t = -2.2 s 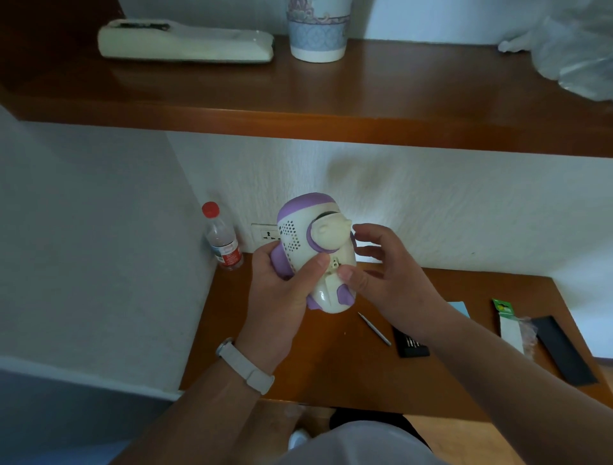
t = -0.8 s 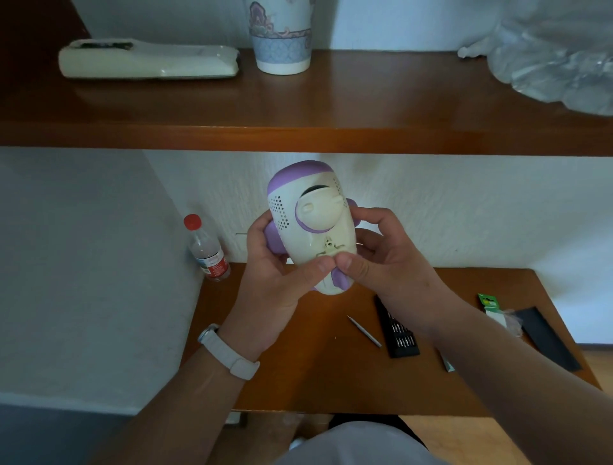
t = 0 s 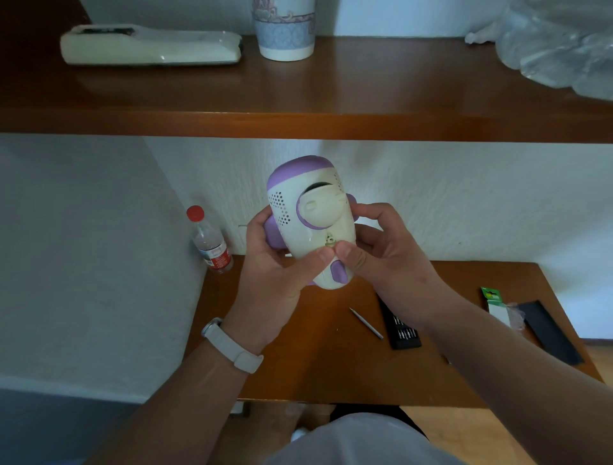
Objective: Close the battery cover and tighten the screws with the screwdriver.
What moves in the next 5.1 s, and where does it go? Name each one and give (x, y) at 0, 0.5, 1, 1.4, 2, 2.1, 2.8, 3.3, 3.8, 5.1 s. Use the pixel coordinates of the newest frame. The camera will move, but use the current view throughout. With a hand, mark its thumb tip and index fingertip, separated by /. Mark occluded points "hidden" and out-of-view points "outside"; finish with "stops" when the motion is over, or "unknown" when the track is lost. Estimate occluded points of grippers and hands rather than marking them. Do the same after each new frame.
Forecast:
white and purple toy airplane: (310, 221) (321, 223) (322, 219) (310, 213) (298, 230) (297, 232) (284, 231) (301, 224) (295, 221) (298, 227)
left hand: (328, 248)/(291, 204) (341, 253)/(303, 205) (340, 246)/(304, 200) (323, 232)/(286, 196) (311, 248)/(273, 218) (310, 251)/(271, 222) (304, 254)/(267, 220) (318, 253)/(282, 214) (311, 250)/(277, 209) (314, 253)/(281, 216)
right hand: (335, 241)/(343, 210) (345, 249)/(352, 213) (345, 245)/(352, 208) (335, 222)/(340, 198) (317, 242)/(316, 219) (317, 245)/(312, 223) (309, 245)/(309, 219) (333, 245)/(330, 217) (323, 241)/(324, 214) (321, 244)/(327, 218)

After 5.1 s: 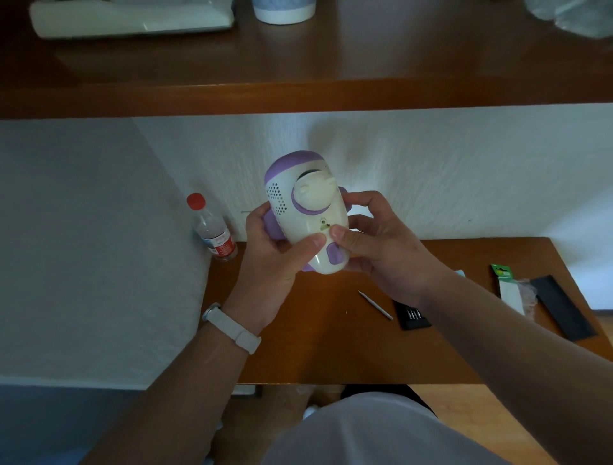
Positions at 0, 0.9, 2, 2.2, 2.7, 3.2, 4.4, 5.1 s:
white and purple toy airplane: (306, 211) (304, 299) (301, 297) (301, 287) (324, 255) (325, 252) (333, 254) (313, 262)
tiny screw: (347, 312) hidden (346, 313) (338, 297) (345, 266) (346, 263) (355, 266) (326, 269)
left hand: (324, 237)/(286, 200) (311, 305)/(293, 291) (307, 306)/(289, 291) (308, 297)/(288, 280) (339, 275)/(307, 251) (342, 271)/(304, 246) (350, 275)/(311, 248) (332, 274)/(293, 258)
right hand: (332, 228)/(336, 200) (364, 311)/(360, 308) (348, 306)/(347, 310) (341, 294)/(337, 297) (348, 267)/(350, 266) (349, 267)/(351, 264) (359, 268)/(362, 266) (367, 299)/(366, 297)

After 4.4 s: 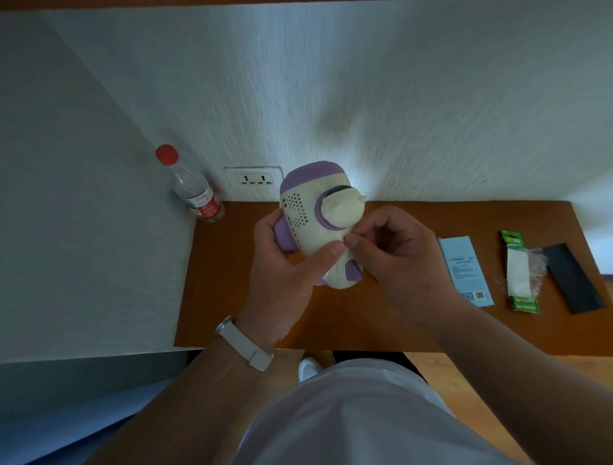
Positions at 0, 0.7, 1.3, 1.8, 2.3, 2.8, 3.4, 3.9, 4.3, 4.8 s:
white and purple toy airplane: (320, 221) (298, 229) (279, 239) (292, 230) (339, 215) (412, 202) (435, 188) (441, 183) (428, 194) (410, 199)
silver screwdriver: hidden (368, 269) (364, 274) (378, 273) (488, 272) outside outside outside outside outside
tiny screw: (345, 237) (314, 237) (294, 249) (308, 241) (366, 231) (455, 230) (520, 221) (516, 219) (506, 231) (493, 232)
small screwdriver bit: hidden (355, 258) (352, 265) (365, 259) (418, 241) (502, 238) (479, 218) (475, 217) (468, 226) (460, 228)
left hand: (338, 248)/(295, 213) (319, 244)/(277, 223) (293, 255)/(259, 233) (306, 254)/(272, 218) (363, 247)/(306, 193) (498, 258)/(357, 183) (522, 233)/(365, 158) (509, 242)/(377, 161) (498, 251)/(369, 168) (463, 236)/(367, 179)
right hand: (349, 239)/(352, 238) (361, 267)/(360, 265) (361, 271)/(365, 274) (363, 275)/(366, 276) (455, 271)/(456, 268) outside outside outside (596, 246)/(592, 257) (563, 243)/(603, 281)

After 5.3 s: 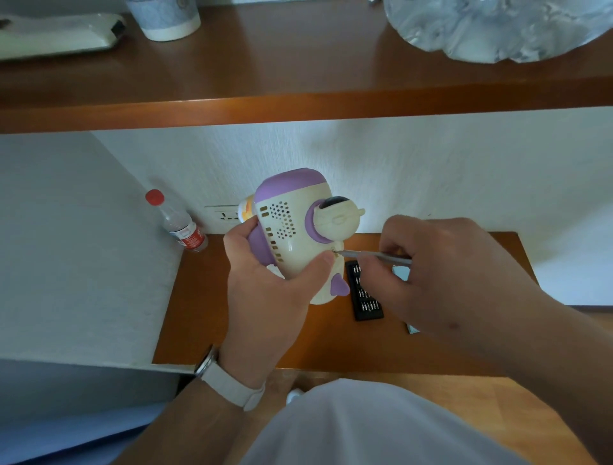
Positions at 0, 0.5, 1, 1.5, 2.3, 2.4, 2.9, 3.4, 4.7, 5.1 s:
white and purple toy airplane: (299, 233) (328, 230) (334, 231) (340, 239) (355, 228) (357, 226) (345, 221) (329, 221) (335, 220) (331, 230)
silver screwdriver: (381, 257) (420, 258) (432, 252) (432, 258) (451, 248) (453, 245) (433, 239) (416, 239) (412, 250) (409, 259)
tiny screw: (335, 251) (371, 248) (381, 248) (384, 254) (401, 245) (403, 243) (386, 239) (371, 237) (369, 244) (365, 252)
small screwdriver bit: (339, 252) (375, 250) (385, 248) (388, 255) (406, 246) (408, 243) (390, 240) (375, 238) (372, 244) (369, 253)
left hand: (329, 262)/(272, 224) (358, 259)/(307, 223) (365, 258)/(306, 219) (371, 265)/(313, 226) (381, 255)/(330, 216) (383, 252)/(332, 213) (373, 249)/(323, 209) (355, 249)/(305, 213) (366, 252)/(307, 206) (362, 262)/(303, 217)
right hand: (358, 261)/(392, 276) (409, 272)/(425, 263) (423, 253)/(418, 262) (426, 269)/(441, 265) (447, 259)/(448, 252) (448, 256)/(449, 249) (422, 248)/(432, 242) (404, 249)/(411, 239) (405, 253)/(421, 256) (402, 267)/(410, 260)

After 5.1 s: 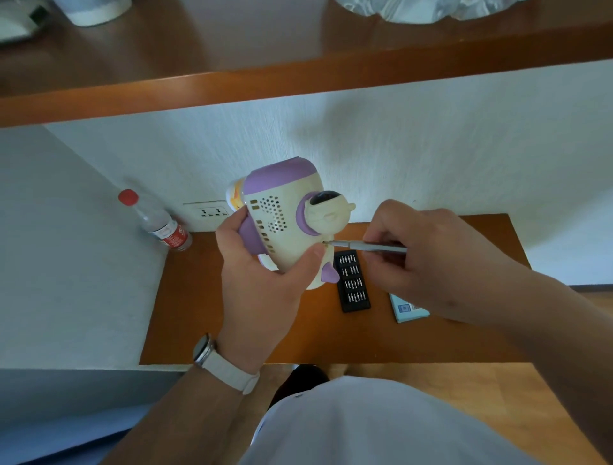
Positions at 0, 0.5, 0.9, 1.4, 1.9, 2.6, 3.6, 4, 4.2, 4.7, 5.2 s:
white and purple toy airplane: (288, 220) (289, 238) (291, 233) (303, 220) (310, 223) (301, 236) (284, 245) (238, 242) (233, 248) (243, 263) (248, 276)
silver screwdriver: (371, 246) (371, 260) (373, 255) (393, 240) (395, 242) (381, 253) (349, 262) (290, 260) (274, 266) (279, 269) (295, 287)
tiny screw: (325, 242) (327, 262) (330, 252) (347, 239) (351, 242) (339, 254) (311, 261) (257, 257) (242, 262) (245, 263) (251, 277)
small screwdriver bit: (329, 243) (331, 262) (334, 252) (352, 239) (355, 242) (343, 254) (315, 261) (261, 257) (245, 262) (261, 250) (284, 268)
left hand: (321, 252)/(259, 207) (320, 270)/(259, 231) (323, 259)/(259, 226) (334, 247)/(273, 214) (341, 250)/(281, 215) (329, 260)/(273, 226) (306, 263)/(254, 234) (257, 259)/(211, 229) (248, 267)/(208, 234) (240, 268)/(251, 255) (244, 280)/(251, 267)
right hand: (363, 255)/(371, 247) (352, 263)/(368, 258) (370, 261)/(377, 257) (381, 249)/(384, 239) (384, 245)/(399, 248) (365, 251)/(385, 259) (339, 265)/(342, 258) (279, 262)/(300, 268) (258, 266)/(283, 275) (275, 274)/(278, 286) (292, 291)/(291, 306)

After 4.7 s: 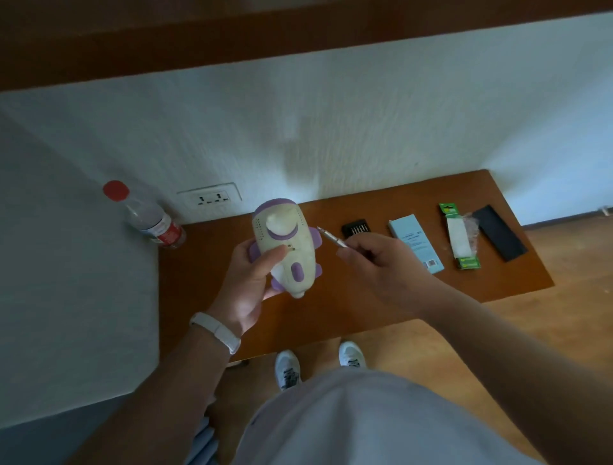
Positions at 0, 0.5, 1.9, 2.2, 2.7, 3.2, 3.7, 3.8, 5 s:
white and purple toy airplane: (284, 246) (276, 261) (271, 257) stops
silver screwdriver: (343, 244) (344, 263) (331, 257) (337, 252) (362, 237) (382, 231) (395, 253) (395, 262) (358, 256)
tiny screw: (288, 245) (280, 262) hidden hidden hidden hidden hidden hidden hidden
small screwdriver bit: (319, 228) (328, 245) (326, 223) (333, 217) (357, 201) (395, 208) (407, 229) (410, 233) (381, 237)
left hand: (290, 251)/(288, 238) (280, 265)/(273, 252) (295, 250)/(297, 242) (333, 242)/(342, 236) (358, 222)/(366, 223) (376, 232)/(383, 232) (390, 244)/(395, 243) (389, 254)/(396, 251) (357, 248)/(357, 250)
right hand: (341, 250)/(343, 262) (342, 267)/(343, 282) (328, 251)/(318, 265) (335, 248)/(333, 268) (369, 230)/(370, 255) (399, 207)/(392, 212) (414, 228)/(405, 234) (413, 233)/(403, 240) (383, 235)/(383, 239)

